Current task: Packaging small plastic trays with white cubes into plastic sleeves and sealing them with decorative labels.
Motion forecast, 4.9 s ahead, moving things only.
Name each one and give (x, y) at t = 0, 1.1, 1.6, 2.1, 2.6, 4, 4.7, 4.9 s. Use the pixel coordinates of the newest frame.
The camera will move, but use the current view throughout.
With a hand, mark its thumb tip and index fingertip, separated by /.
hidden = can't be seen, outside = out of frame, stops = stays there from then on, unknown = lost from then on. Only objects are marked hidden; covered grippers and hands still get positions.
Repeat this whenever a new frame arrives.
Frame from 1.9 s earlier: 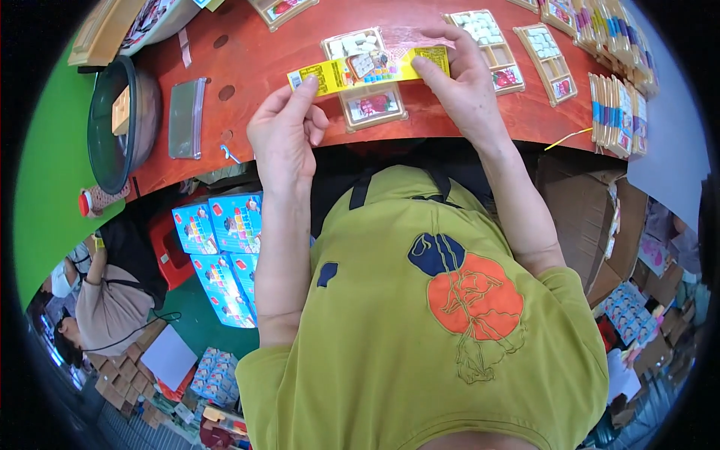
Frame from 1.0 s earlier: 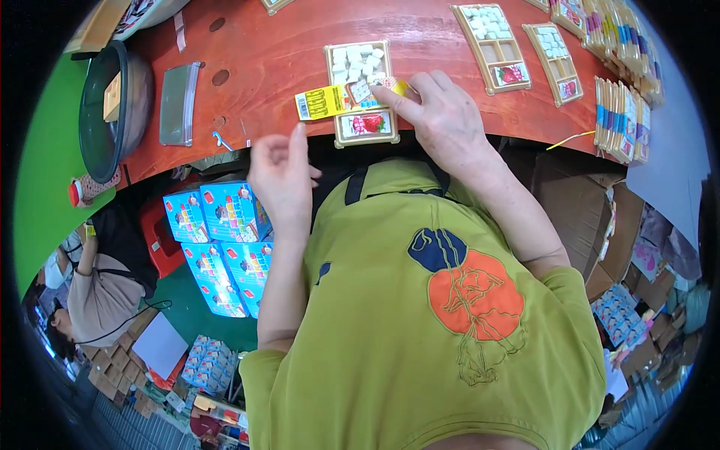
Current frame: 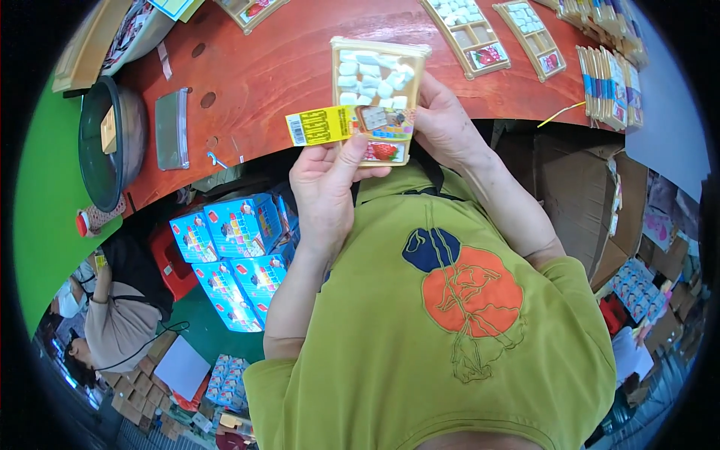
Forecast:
tan plastic tray of white cubes: (377, 103) (369, 189) (345, 88) outside outside outside stops
tan plastic tray of white cubes: (467, 32) (467, 32) (467, 32) (467, 32) (467, 32) (382, 49) (369, 61) (369, 61)
tan plastic tray of white cubes: (532, 38) (532, 38) (532, 38) (532, 38) (532, 38) (457, 29) (415, 43) (415, 43)
yellow label strip: (366, 120) (346, 154) (379, 98) outside outside outside stops
left hand: (353, 135)/(354, 119) (336, 178)/(305, 160) (358, 120)/(339, 84) (401, 89)/(397, 67) (396, 91)/(400, 77) (410, 97)/(413, 66) (154, 37)/(163, 33) (151, 73)/(154, 67)
right hand: (391, 96)/(375, 80) (379, 188)/(358, 161) (388, 108)/(370, 62) outside outside (441, 54)/(459, 26) outside unknown

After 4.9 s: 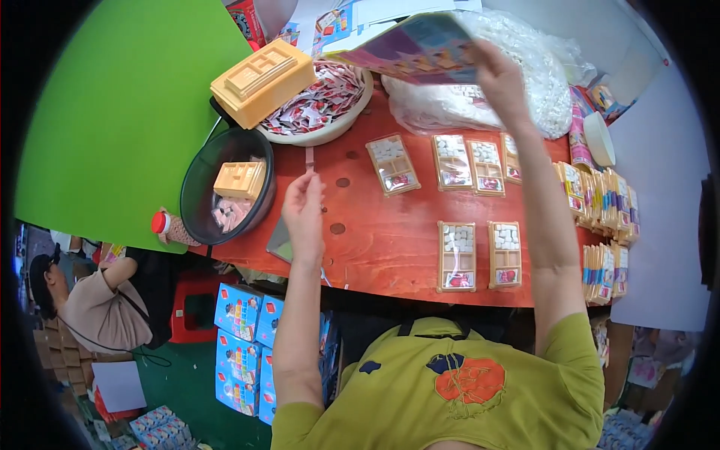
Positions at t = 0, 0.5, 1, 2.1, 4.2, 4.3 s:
yellow label strip: hidden (310, 171) (308, 261) (359, 170) (361, 129) (361, 129)
yellow label strip: hidden (337, 150) (334, 232) (365, 136) (358, 114) (358, 114)
sheet of multicolored labels: (405, 47) (386, 139) (362, 209) (358, 128) (365, 98) (365, 98)
left hand: (319, 176)/(316, 169) (331, 211)/(331, 197) (281, 254)/(283, 238) (329, 183)/(336, 180) (353, 147)/(355, 142) (352, 146)/(355, 142)
right hand: (476, 56)/(470, 42) (472, 86)/(467, 84) (438, 131)/(431, 122) unknown

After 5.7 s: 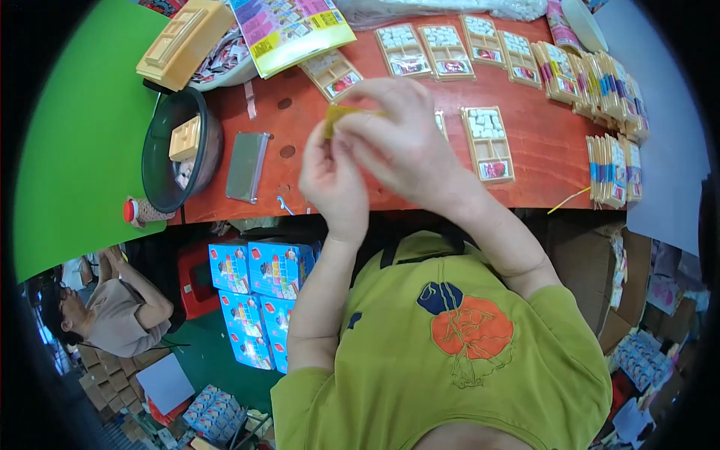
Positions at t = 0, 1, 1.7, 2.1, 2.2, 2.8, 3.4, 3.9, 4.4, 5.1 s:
tan plastic tray of white cubes: (440, 129) (440, 129) (418, 177) (397, 202) (396, 203) (396, 205) (397, 213) (398, 215) (451, 266) (445, 278)
yellow label strip: (343, 116) (424, 156) (414, 183) (397, 212) (397, 211) (398, 212) (404, 216) (416, 231) (432, 248) (433, 267)
left hand: (343, 133)/(334, 116) (380, 153)/(380, 158) (371, 190)/(365, 194) (364, 227)/(373, 226) (372, 219)/(383, 216) (360, 225)/(358, 217) (390, 221)/(395, 215) (396, 243)/(389, 218) (414, 267)/(428, 250) (423, 285)/(426, 283)
right hand: (368, 130)/(363, 117) (468, 146)/(465, 139) (456, 189)/(438, 171) (434, 201)/(413, 191) (433, 199)/(412, 191) (431, 200)/(411, 189) (431, 201)/(413, 191) (453, 204)/(445, 183) (459, 219)/(454, 218) (466, 252)/(461, 249)

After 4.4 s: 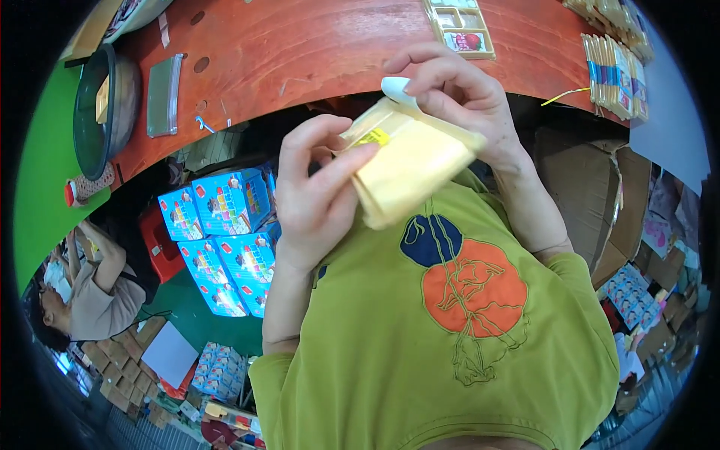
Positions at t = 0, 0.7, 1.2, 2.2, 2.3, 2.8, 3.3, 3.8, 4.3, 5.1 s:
tan plastic tray of white cubes: (411, 160) (401, 176) (402, 176) (394, 156) (386, 154) (382, 38) outside outside outside outside
tan plastic tray of white cubes: (461, 19) (461, 19) (461, 19) (461, 19) (461, 19) (461, 19) (461, 19) (461, 19) (437, 17) (375, 27)
yellow label strip: (377, 135) (381, 161) (384, 165) (366, 135) (372, 126) (394, 64) outside outside outside outside
left hand: (362, 169)/(373, 140) (374, 194)/(373, 188) (387, 203)/(391, 194) (362, 158)/(347, 144) (363, 150)/(340, 132) (374, 71)/(319, 33) (429, 10)/outside (405, 46)/(400, 33) (439, 71)/(439, 48) outside/(167, 1)
right hand: (418, 96)/(408, 93) (432, 138)/(424, 134) (426, 146)/(419, 145) (487, 163)/(390, 134) (529, 160)/(396, 127) (417, 55)/(404, 26) outside outside (445, 9)/outside outside

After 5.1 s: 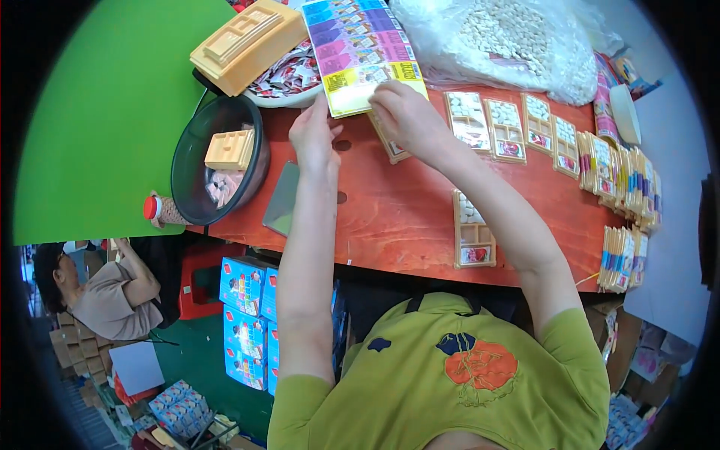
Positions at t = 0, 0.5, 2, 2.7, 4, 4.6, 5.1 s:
tan plastic tray of white cubes: (474, 229) (474, 229) (474, 229) (474, 229) (474, 229) (474, 229) (470, 244)
yellow label strip: (371, 75) (360, 79) (370, 66) (521, 103) (476, 230) (468, 231) (466, 248)
sheet of multicolored labels: (362, 51) (359, 46) (357, 52) (364, 103) stops
left hand: (319, 99)/(320, 102) (338, 90)/(337, 87) (334, 94)/(337, 92) (381, 124)/(373, 114) (441, 226)/(430, 211) (427, 227)/(420, 223) (425, 250)/(421, 247)
right hand: (373, 112)/(371, 105) (343, 89)/(344, 88) (384, 61)/(387, 59) (525, 123)/(531, 117) (516, 229)/(517, 213) (510, 230)/(503, 222) (503, 250)/(485, 237)

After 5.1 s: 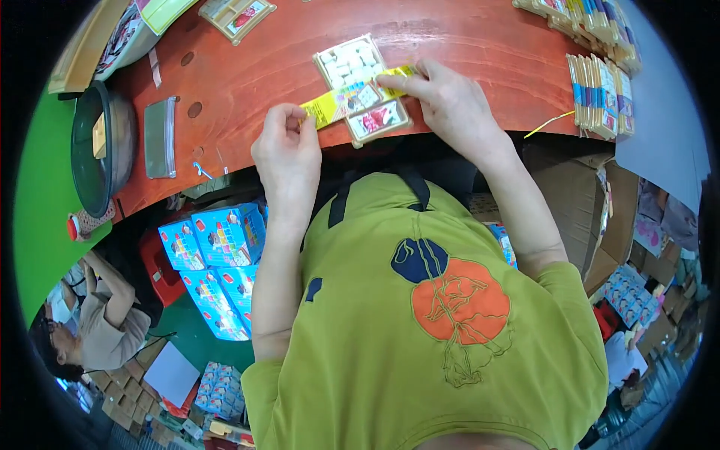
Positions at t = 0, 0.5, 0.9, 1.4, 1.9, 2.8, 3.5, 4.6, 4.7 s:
tan plastic tray of white cubes: (361, 90) (348, 131) (336, 128) (332, 103) (326, 105) (316, 139) (416, 252) (456, 11) (478, 1)
yellow label strip: (357, 97) (344, 142) (337, 144) (341, 124) (345, 119) (380, 139) (404, 209) (460, 38) (479, 24)
left hand: (307, 118)/(301, 117) (331, 173)/(333, 165) (348, 165)/(349, 146) (348, 148)/(345, 127) (316, 140)/(308, 125) (328, 168)/(325, 146) (393, 239)/(409, 216) (457, 62)/(445, 11) (479, 54)/outside
right hand: (420, 89)/(384, 77) (409, 124)/(365, 116) (405, 115)/(395, 73) (371, 115)/(354, 106) (363, 122)/(351, 108) (405, 115)/(385, 109) (430, 207)/(414, 198) (438, 54)/(477, 5) (462, 37)/outside

